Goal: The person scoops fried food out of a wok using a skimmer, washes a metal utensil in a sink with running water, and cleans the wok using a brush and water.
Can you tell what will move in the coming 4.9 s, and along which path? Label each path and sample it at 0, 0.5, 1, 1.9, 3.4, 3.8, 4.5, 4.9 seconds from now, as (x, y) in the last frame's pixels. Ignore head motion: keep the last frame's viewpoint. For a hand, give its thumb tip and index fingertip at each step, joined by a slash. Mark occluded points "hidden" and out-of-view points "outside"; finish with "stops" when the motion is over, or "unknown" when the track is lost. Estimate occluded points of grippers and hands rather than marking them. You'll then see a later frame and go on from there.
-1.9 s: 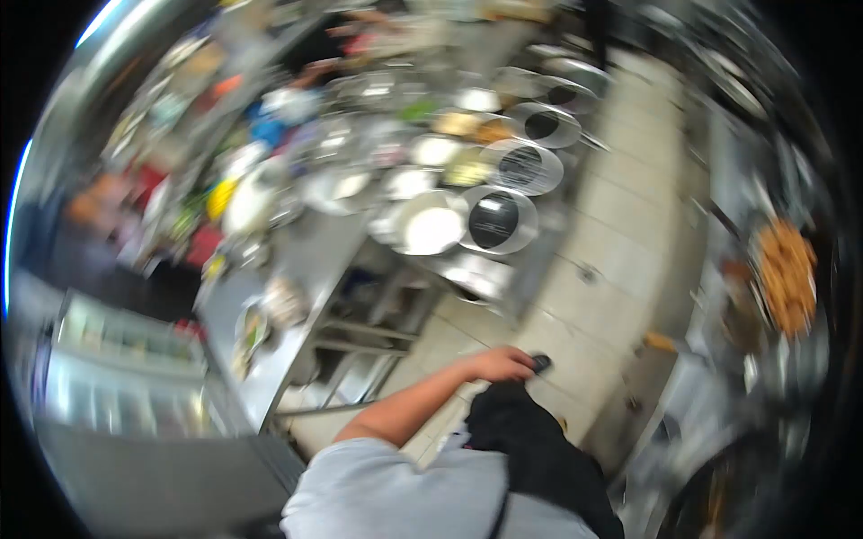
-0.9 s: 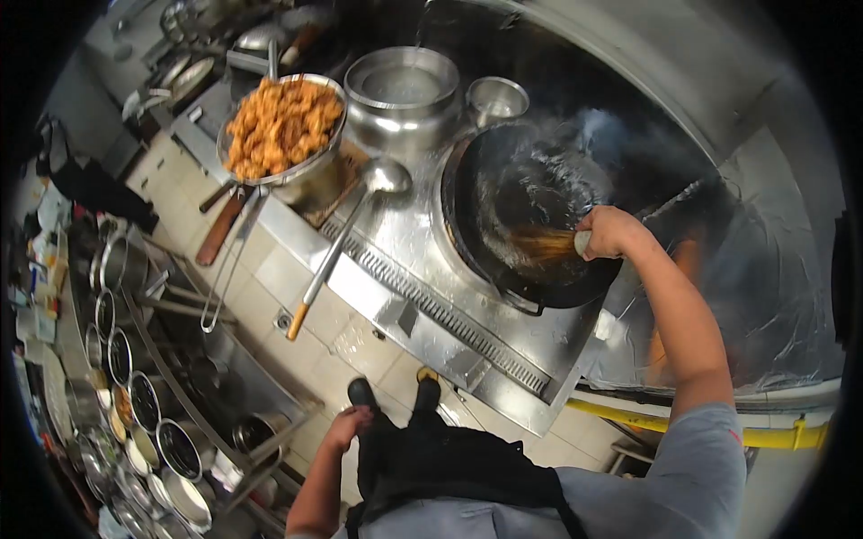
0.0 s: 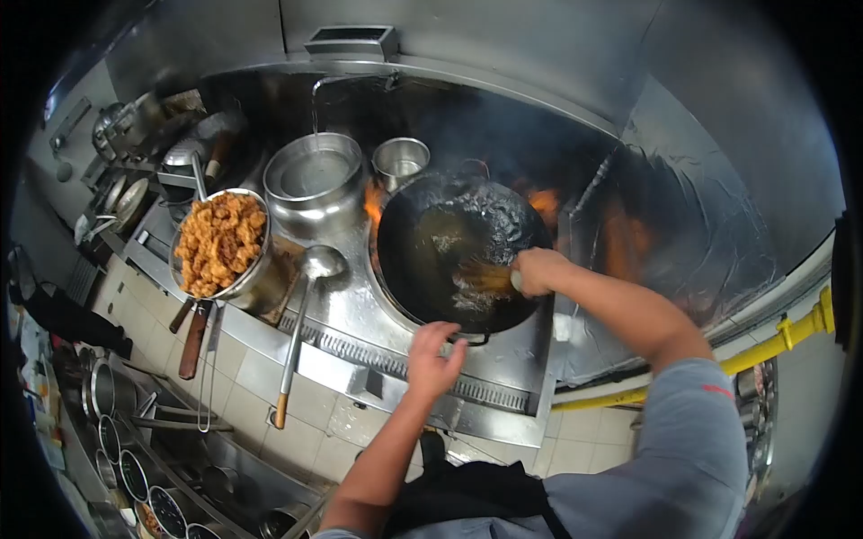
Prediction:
bamboo wok brush: (494, 279) (514, 336) (564, 268) (559, 290) (626, 141) (505, 230) (464, 277) (423, 272)
black wok: (462, 252) (452, 278) (430, 307) (442, 299) (453, 268) (462, 254) stops
left hand: (457, 341)/(448, 331) (472, 372)/(458, 380) (448, 430)/(429, 433) (454, 437)/(435, 437) (481, 366)/(452, 367) (468, 351)/(448, 340) (439, 462)/(443, 440) (436, 471)/(434, 456)
right hand: (528, 277)/(524, 264) (561, 347)/(547, 317) (588, 288)/(590, 266) (571, 313)/(580, 306) (621, 203)/(636, 179) (494, 261)/(506, 241) (496, 286)/(494, 263) (459, 295)/(457, 268)

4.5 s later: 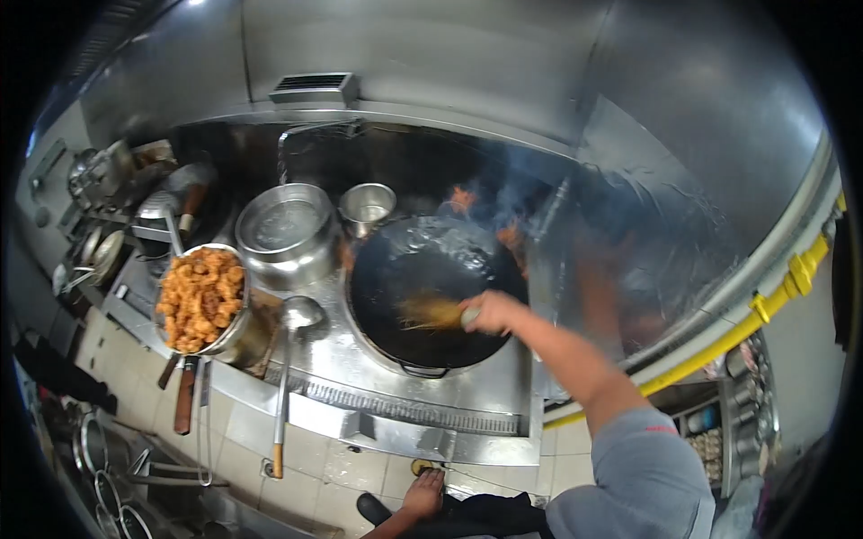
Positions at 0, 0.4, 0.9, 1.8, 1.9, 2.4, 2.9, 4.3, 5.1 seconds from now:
bamboo wok brush: (440, 314) (401, 313) (394, 310) (511, 395) stops
long steel ladle with wooden grip: (286, 377) (286, 377) (286, 377) (283, 396) (286, 386) (344, 257) (346, 146) (271, 345) (304, 332)
wood-handled skimmer of fried food: (201, 300) (201, 300) (201, 300) (201, 300) (201, 300) (201, 300) (201, 300) (154, 261) (174, 288)
steel swivel faucet spout: (313, 127) (313, 127) (313, 127) (313, 127) (313, 127) (313, 127) (311, 109) (322, 112) (322, 112)
left hand: (440, 493)/(441, 472) (439, 503)/(435, 489) (378, 523)/(375, 515) (248, 480)/(265, 471) (258, 475)/(279, 466) outside outside (134, 378)/(152, 351) (164, 390)/(178, 368)
right hand: (471, 319)/(467, 298) (437, 331)/(432, 307) (429, 339)/(424, 312) (418, 461)/(418, 436) (353, 445)/(356, 434) (363, 328)/(363, 323) (334, 177)/(341, 185) (267, 394)/(273, 393) (302, 374)/(294, 375)

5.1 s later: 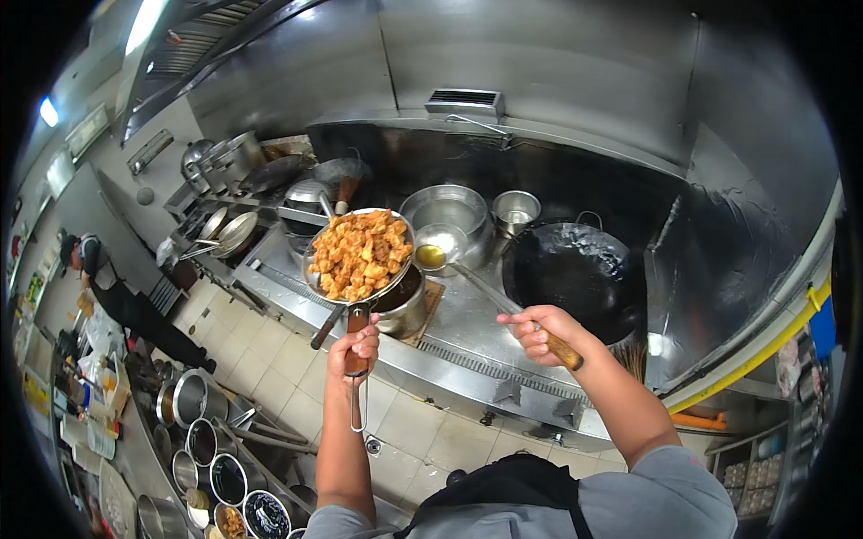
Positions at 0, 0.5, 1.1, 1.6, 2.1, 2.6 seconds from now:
long steel ladle with wooden grip: (496, 298) (620, 309) (609, 320) (606, 319) (601, 327) (601, 327)
wood-handled skimmer of fried food: (360, 256) (381, 271) stops
left hand: (360, 335)/(376, 317) (381, 346)/(397, 330) (409, 464)/(421, 461) (369, 431)/(376, 425) (380, 385)/(385, 385) (364, 407)/(367, 405)
right hand: (519, 318)/(508, 321) (619, 341)/(622, 342) (632, 361)/(631, 341) (622, 367)/(625, 330) (555, 442)/(562, 429) (523, 440)/(528, 425)

